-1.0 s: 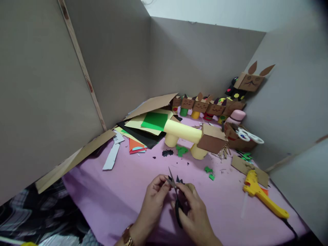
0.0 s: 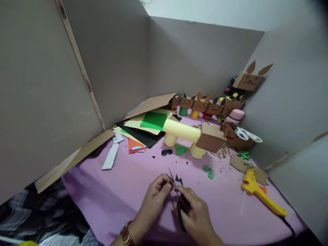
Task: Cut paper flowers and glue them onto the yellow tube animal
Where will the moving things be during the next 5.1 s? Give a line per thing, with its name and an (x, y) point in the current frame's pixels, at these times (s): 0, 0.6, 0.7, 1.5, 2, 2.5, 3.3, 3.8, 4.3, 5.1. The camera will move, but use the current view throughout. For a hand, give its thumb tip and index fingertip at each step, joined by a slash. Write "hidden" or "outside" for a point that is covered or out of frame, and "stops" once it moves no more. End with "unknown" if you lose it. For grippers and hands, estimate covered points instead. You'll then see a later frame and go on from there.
left hand: (174, 183)/(172, 188) (174, 183)/(172, 189) (173, 183)/(172, 189) (177, 185)/(177, 192) (176, 186)/(174, 193) (179, 186)/(175, 189) (175, 187)/(172, 191) (179, 183)/(178, 188) stops
right hand: (179, 206)/(173, 190) (179, 206)/(172, 192) (180, 206)/(173, 193) (180, 208)/(176, 192) (179, 207)/(175, 195) (179, 207)/(175, 193) (181, 208)/(175, 197) (181, 205)/(176, 193) stops

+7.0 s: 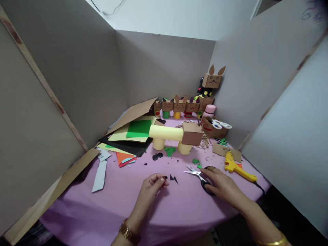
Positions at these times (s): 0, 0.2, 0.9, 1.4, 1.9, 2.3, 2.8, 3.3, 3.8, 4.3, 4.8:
black-handled scissors: (202, 178) (201, 176) (203, 170) stops
small black paper flower: (165, 178) (165, 178) (173, 155) (174, 158) stops
left hand: (166, 178)/(167, 183) (165, 178)/(166, 183) (174, 157)/(175, 162) (173, 160)/(176, 164) (173, 159)/(175, 166) (172, 161)/(173, 157) (171, 162)/(175, 159) (172, 157)/(174, 159) (173, 159)/(174, 160) (174, 158)/(174, 161) (172, 156)/(172, 163)
right hand: (209, 185)/(200, 171) (208, 181)/(200, 175) (174, 155)/(171, 157) (174, 155)/(172, 161) (175, 156)/(173, 159) (176, 159)/(174, 162) stops

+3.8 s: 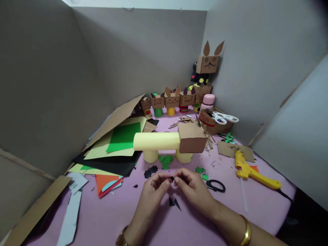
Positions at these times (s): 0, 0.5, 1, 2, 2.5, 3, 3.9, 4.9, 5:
left hand: (171, 181)/(172, 180) (172, 180)/(172, 183) (169, 178)/(170, 187) (173, 183)/(170, 180) (173, 184)/(171, 181) (173, 184)/(170, 180) (169, 182)/(171, 177) (173, 185)/(174, 186) (173, 185)/(173, 191)
right hand: (175, 179)/(174, 183) (174, 179)/(173, 183) (174, 178)/(175, 183) (172, 181)/(169, 177) (172, 180)/(168, 177) (171, 180)/(168, 178) (172, 178)/(166, 179) (175, 181)/(175, 188) (175, 182)/(175, 189)

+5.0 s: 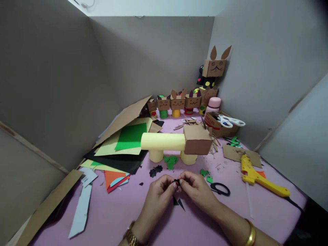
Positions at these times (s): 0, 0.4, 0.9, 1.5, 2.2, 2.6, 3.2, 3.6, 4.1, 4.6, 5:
small black paper flower: (177, 182) (176, 186) (155, 175) stops
small black paper flower: (141, 184) (141, 184) hidden hidden (145, 181) (179, 177) (178, 180) (178, 179) (178, 178) (175, 179) (175, 180)
left hand: (178, 184)/(177, 190) (177, 185)/(176, 193) (157, 176)/(156, 183) (143, 172)/(144, 177) (146, 180)/(146, 185) (178, 175)/(179, 181) (179, 184)/(180, 180) (180, 182)/(180, 179) (178, 179)/(180, 177) (177, 178)/(178, 176) (176, 176)/(177, 184)
right hand: (179, 182)/(179, 188) (176, 182)/(177, 188) (178, 180)/(179, 188) (179, 181)/(180, 188) (177, 184)/(178, 191) (179, 175)/(178, 187) (177, 178)/(180, 186) (177, 176)/(179, 184) (177, 176)/(178, 181) (177, 178)/(177, 182) (177, 176)/(178, 184)

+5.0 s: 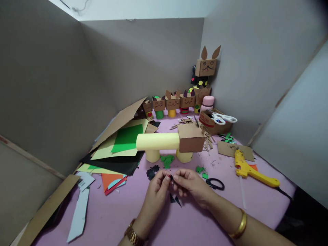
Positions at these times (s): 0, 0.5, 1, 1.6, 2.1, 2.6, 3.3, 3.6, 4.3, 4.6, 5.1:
left hand: (172, 175)/(173, 182) (175, 174)/(175, 183) (172, 174)/(174, 182) (173, 180)/(176, 173) (173, 178)/(177, 172) (170, 179)/(176, 174) (170, 181)/(174, 178) (171, 181)/(174, 181) (168, 180)/(173, 179) (169, 181)/(173, 179) (172, 184)/(178, 185)
right hand: (172, 174)/(174, 182) (172, 174)/(172, 185) (173, 176)/(173, 185) (174, 176)/(176, 183) (175, 179)/(174, 184) (175, 179)/(173, 184) (175, 179)/(172, 181) (173, 181)/(170, 179) (174, 179)/(167, 181) (175, 180)/(167, 181) (177, 182)/(170, 184)

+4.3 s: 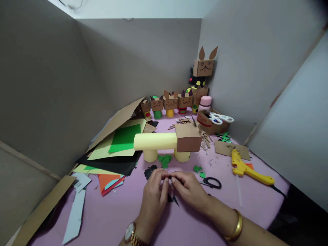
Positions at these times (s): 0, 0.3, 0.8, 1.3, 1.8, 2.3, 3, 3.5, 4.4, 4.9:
left hand: (166, 180)/(170, 179) (166, 181)/(170, 179) (169, 184)/(175, 184) (170, 181)/(169, 175) (169, 179)/(170, 173) (168, 180)/(172, 177) (170, 178)/(169, 182) (163, 171)/(166, 176) (171, 178)/(172, 181) (172, 182)/(170, 191)
right hand: (172, 179)/(164, 181) (172, 180)/(164, 181) (174, 182)/(168, 184) (172, 182)/(175, 188) (172, 178)/(175, 185) (174, 178)/(171, 183) (172, 171)/(174, 179) (171, 173)/(175, 180) (171, 173)/(175, 179) (170, 176)/(175, 180)

